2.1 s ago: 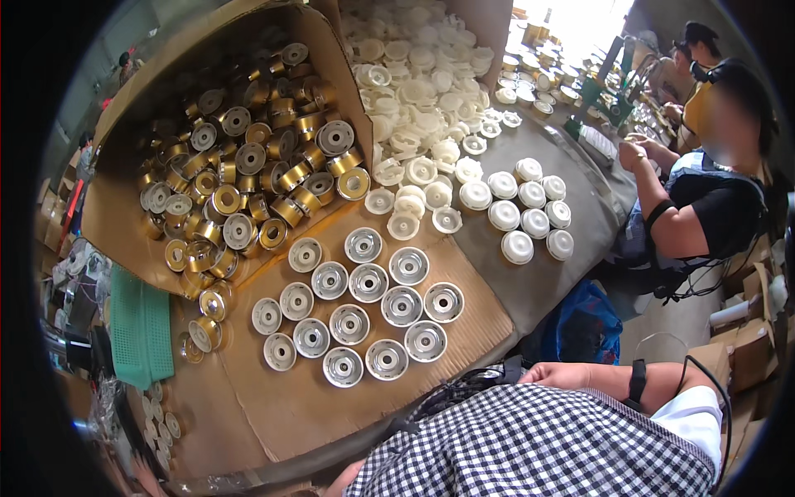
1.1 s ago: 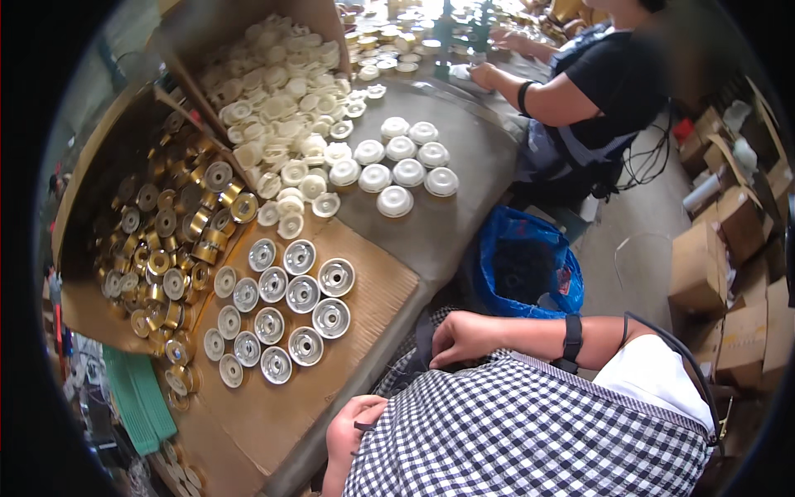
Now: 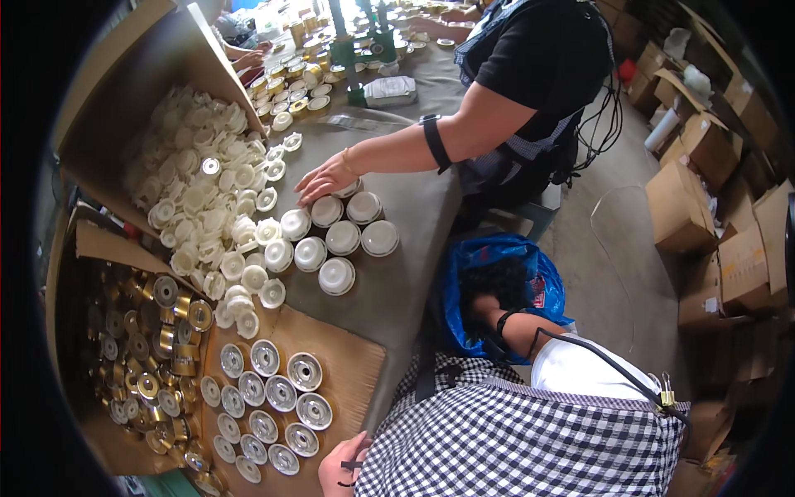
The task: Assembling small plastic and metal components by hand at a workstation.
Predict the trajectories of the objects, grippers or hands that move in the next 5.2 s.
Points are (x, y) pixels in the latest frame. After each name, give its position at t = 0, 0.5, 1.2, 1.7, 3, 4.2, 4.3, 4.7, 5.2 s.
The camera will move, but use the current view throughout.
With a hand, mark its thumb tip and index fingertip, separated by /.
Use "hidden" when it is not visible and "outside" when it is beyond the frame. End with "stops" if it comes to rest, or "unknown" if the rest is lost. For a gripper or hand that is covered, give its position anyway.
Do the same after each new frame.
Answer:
small bunch of metal springs: hidden (475, 274) (316, 450) (259, 479) (253, 467) hidden hidden hidden hidden
tangled bunch of metal springs: hidden hidden hidden hidden hidden (480, 260) (437, 265) (263, 441) (264, 472)
left hand: (363, 454)/(364, 435) (349, 433)/(339, 413) (337, 455)/(305, 436) (271, 482)/(251, 478) (262, 468)/(237, 470) (245, 465)/(214, 458) (262, 464)/(226, 456) (270, 455)/(254, 429) (260, 466)/(259, 461)
right hand: (467, 312)/(471, 302) (471, 289)/(485, 284) (306, 449)/(303, 446) (247, 420)/(244, 409) (511, 254)/(517, 267) (476, 263)/(479, 257) (434, 269)/(429, 258) (264, 443)/(239, 428) (257, 463)/(246, 456)

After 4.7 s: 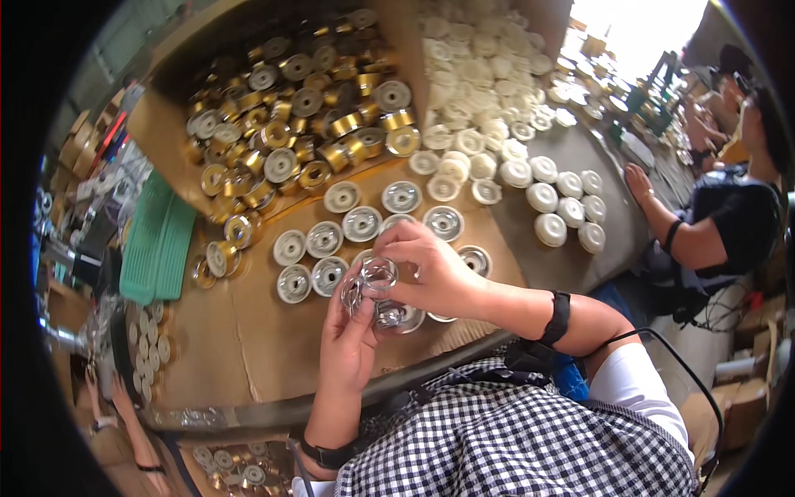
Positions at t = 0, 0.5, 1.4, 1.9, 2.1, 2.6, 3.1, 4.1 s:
tangled bunch of metal springs: (370, 283) (326, 309) (307, 327) (304, 340) (307, 339) (308, 341) (310, 332) (275, 325)
left hand: (367, 301)/(357, 265) (322, 299)/(321, 294) (308, 321)/(309, 314) (302, 336)/(305, 328) (306, 335)/(309, 328) (308, 337)/(309, 327) (327, 334)/(311, 318) (252, 328)/(262, 317)
right hand: (376, 285)/(367, 250) (348, 296)/(332, 278) (336, 208)/(353, 183) (346, 198)/(355, 180) (348, 192)/(358, 178) (359, 193)/(354, 184) (313, 322)/(298, 292) (291, 333)/(274, 306)

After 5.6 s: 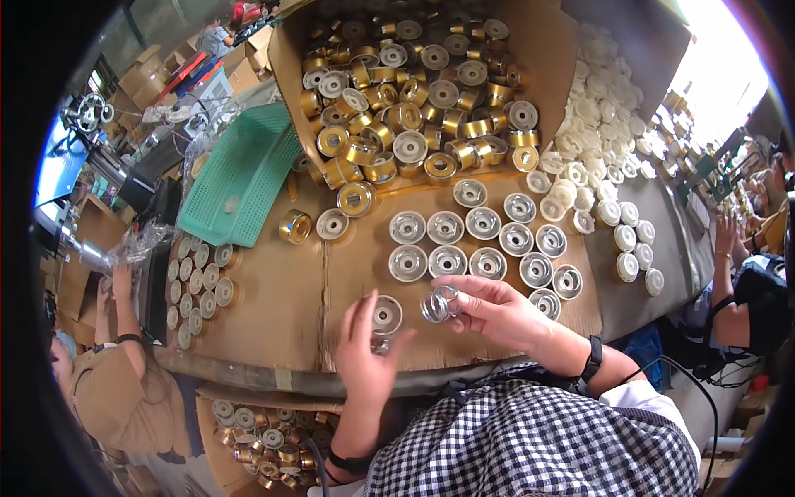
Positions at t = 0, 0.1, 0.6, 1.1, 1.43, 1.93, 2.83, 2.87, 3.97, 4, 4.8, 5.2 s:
tangled bunch of metal springs: (439, 304) (419, 324) (389, 342) (312, 241) (324, 228) (347, 267) (323, 311) (326, 303) hidden hidden hidden hidden
gold and silver metal cup: (566, 282) (566, 282) (566, 282) (566, 282) (566, 282) (566, 282) (566, 282) (566, 282) (566, 282) (566, 282) (585, 268) (575, 278)
gold and silver metal cup: (385, 314) (385, 314) (385, 314) (380, 321) (401, 324) (401, 324) (401, 324) (401, 324) (401, 324) (401, 324) hidden hidden
gold and silver metal cup: (332, 224) (332, 224) (332, 224) (328, 224) (332, 224) (356, 258) (360, 264) (360, 264) (360, 264) (360, 264) hidden hidden
white plastic cap: (584, 221) (584, 221) (584, 221) (584, 221) (584, 221) (584, 221) hidden hidden (584, 219) (579, 221) (576, 273) (566, 281)
white plastic cap: (553, 207) (553, 207) (553, 207) (553, 207) (553, 207) (553, 207) (553, 207) (553, 207) (553, 207) (553, 207) (536, 210) (538, 219)
left hand: (416, 333)/(376, 293) (434, 339)/(396, 293) (377, 344)/(383, 335) (328, 235)/(310, 221) (339, 231)/(322, 217) (362, 271)/(347, 251) (324, 303)/(319, 286) (329, 297)/(321, 279) (387, 251)/(369, 221) (387, 245)/(366, 215) (537, 224)/(535, 199) (543, 234)/(534, 204)
right hand: (459, 295)/(434, 284) (442, 314)/(422, 301) (414, 353)/(396, 324) (394, 333)/(375, 315) (376, 254)/(366, 227) (362, 221)/(345, 192) (413, 282)/(405, 258) (422, 288)/(415, 265) (577, 246)/(580, 236) (579, 242)/(581, 231) (571, 292)/(582, 261) (560, 304)/(572, 268)

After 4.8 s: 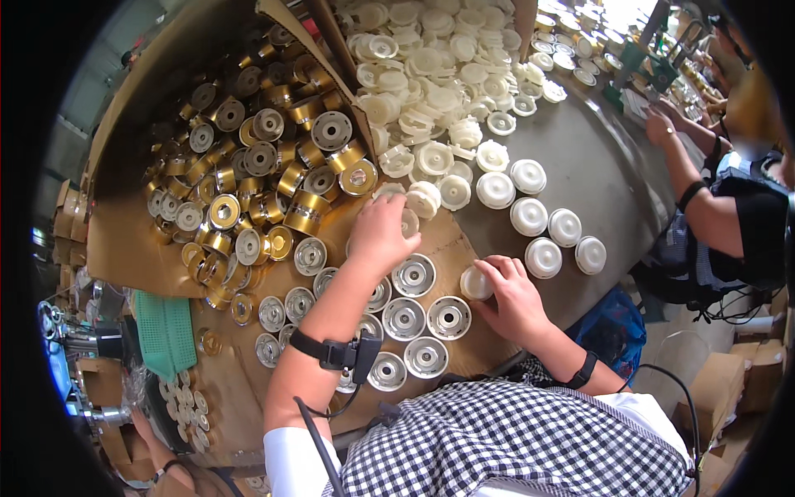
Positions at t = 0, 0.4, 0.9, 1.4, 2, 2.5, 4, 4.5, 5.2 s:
gold and silver metal cup: (477, 285) (449, 322) (456, 314) (516, 279) (572, 168) (543, 178) stops
gold and silver metal cup: (414, 275) (414, 275) (412, 274) (449, 267) (540, 182) (541, 179) hidden hidden hidden
gold and silver metal cup: (404, 318) (404, 318) (404, 318) (404, 318) (404, 318) (404, 318) (404, 318) (411, 316) (514, 219)
gold and silver metal cup: (364, 248) (364, 248) (364, 248) (364, 248) (364, 248) (364, 248) hidden (372, 251) (409, 253)
white plastic cap: (476, 282) (449, 317) (455, 311) (515, 277) (571, 166) (543, 176) stops
white plastic cap: (405, 222) (379, 267) (412, 272) (449, 265) (540, 180) (541, 176) hidden hidden hidden
white plastic cap: hidden hidden hidden hidden hidden hidden (426, 278) (409, 314) (514, 216)
white plastic cap: hidden hidden hidden hidden hidden hidden (364, 243) (370, 246) (405, 251)
white plastic cap: hidden hidden hidden hidden hidden hidden (395, 242) (395, 242) (448, 242)
left hand: (413, 237)/(399, 209) (390, 285)/(372, 246) (413, 298)/(408, 270) (443, 284)/(448, 263) (532, 193)/(543, 173) (439, 223)/(457, 195) (370, 258)/(361, 229) (373, 259)/(365, 228) (409, 267)/(405, 234)
right hand: (479, 303)/(480, 264) (452, 341)/(452, 298) (454, 336)/(453, 288) (506, 304)/(512, 260) (559, 193)/(572, 147) (483, 157)/(475, 131) (429, 303)/(433, 256) (421, 335)/(411, 293) (451, 263)/(446, 221)

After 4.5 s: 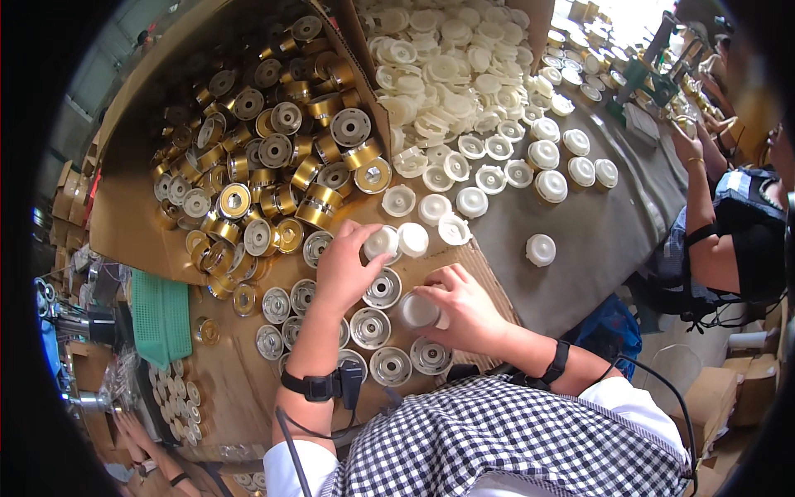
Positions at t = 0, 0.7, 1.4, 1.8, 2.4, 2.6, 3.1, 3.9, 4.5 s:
gold and silver metal cup: (419, 313) (523, 222) stops
gold and silver metal cup: (383, 247) (419, 251) (431, 252) (528, 263) (537, 254) stops
gold and silver metal cup: (431, 354) (431, 354) (450, 338) (555, 241) (566, 221) stops
gold and silver metal cup: (381, 287) (381, 287) (381, 287) (381, 287) (381, 287) (381, 287) (381, 287) (418, 276) (464, 293)
gold and silver metal cup: (370, 327) (370, 327) (370, 327) (370, 327) (370, 327) (370, 327) (370, 327) (379, 323) (386, 320)
white plastic cap: (419, 309) (523, 220) stops
white plastic cap: (381, 242) (416, 249) (431, 250) (528, 261) (537, 252) stops
white plastic cap: (412, 240) (458, 242) (450, 337) (557, 238) (566, 219) stops
white plastic cap: (540, 250) (540, 250) (540, 250) (540, 250) (587, 211) (595, 220) (581, 203) (417, 273) (465, 292)
white plastic cap: (453, 230) (453, 230) (453, 230) (453, 230) (481, 221) (472, 239) (441, 270) (378, 332) (381, 319)
left hand: (383, 256)/(376, 226) (418, 266)/(415, 234) (437, 266)/(428, 234) (526, 283)/(531, 252) (483, 244)/(482, 220) (471, 241)/(467, 232) (472, 329)/(473, 294) (385, 356)/(375, 322) (386, 340)/(377, 309)
right hand: (427, 334)/(419, 291) (458, 264)/(456, 223) (461, 354)/(442, 326) (547, 264)/(551, 230) (582, 225)/(591, 206) (589, 231)/(601, 213) (569, 216)/(588, 190) (426, 293)/(419, 256) (466, 312)/(470, 278)

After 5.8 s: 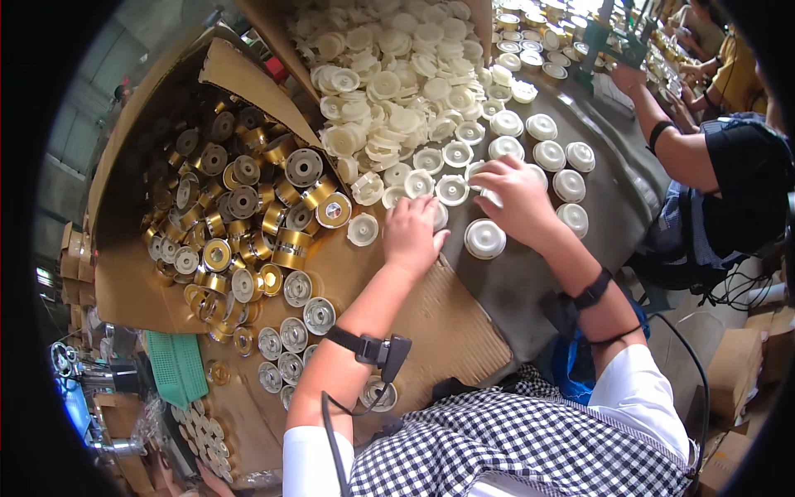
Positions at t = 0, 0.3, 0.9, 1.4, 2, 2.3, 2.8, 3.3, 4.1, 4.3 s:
gold and silver metal cup: (379, 394) (379, 394) (379, 394) (379, 394) (383, 386) (460, 312) (560, 207) (567, 196) stops
gold and silver metal cup: (319, 316) (319, 316) (319, 316) (323, 315) (328, 308) (399, 301) (519, 244) stops
white plastic cap: (435, 215) (422, 223) (445, 246) (318, 315) (323, 309) (398, 299) (519, 242) stops
white plastic cap: (452, 189) (446, 184) (455, 333) (450, 342) (381, 383) (457, 310) (560, 205) (567, 194) stops
white plastic cap: hidden hidden hidden (395, 236) (395, 236) (395, 236) (395, 236) (401, 275) (414, 342) (360, 360)
white plastic cap: hidden hidden (473, 178) (473, 178) (473, 178) (473, 178) (473, 178) (465, 170) (445, 299) (427, 308)
left hand: (442, 229)/(435, 201) (418, 230)/(423, 203) (447, 263)/(441, 227) (326, 329)/(311, 305) (334, 321)/(319, 295) (399, 316)/(393, 285) (517, 260)/(517, 227) (430, 221)/(425, 197) (432, 348)/(421, 320) (383, 366)/(362, 337)
right hand: (478, 203)/(472, 186) (459, 193)/(455, 191) (471, 324)/(470, 298) (457, 361)/(441, 329) (398, 396)/(368, 375) (456, 325)/(456, 293) (551, 218)/(565, 186) (462, 208)/(462, 189) (454, 315)/(441, 280) (432, 326)/(421, 286)

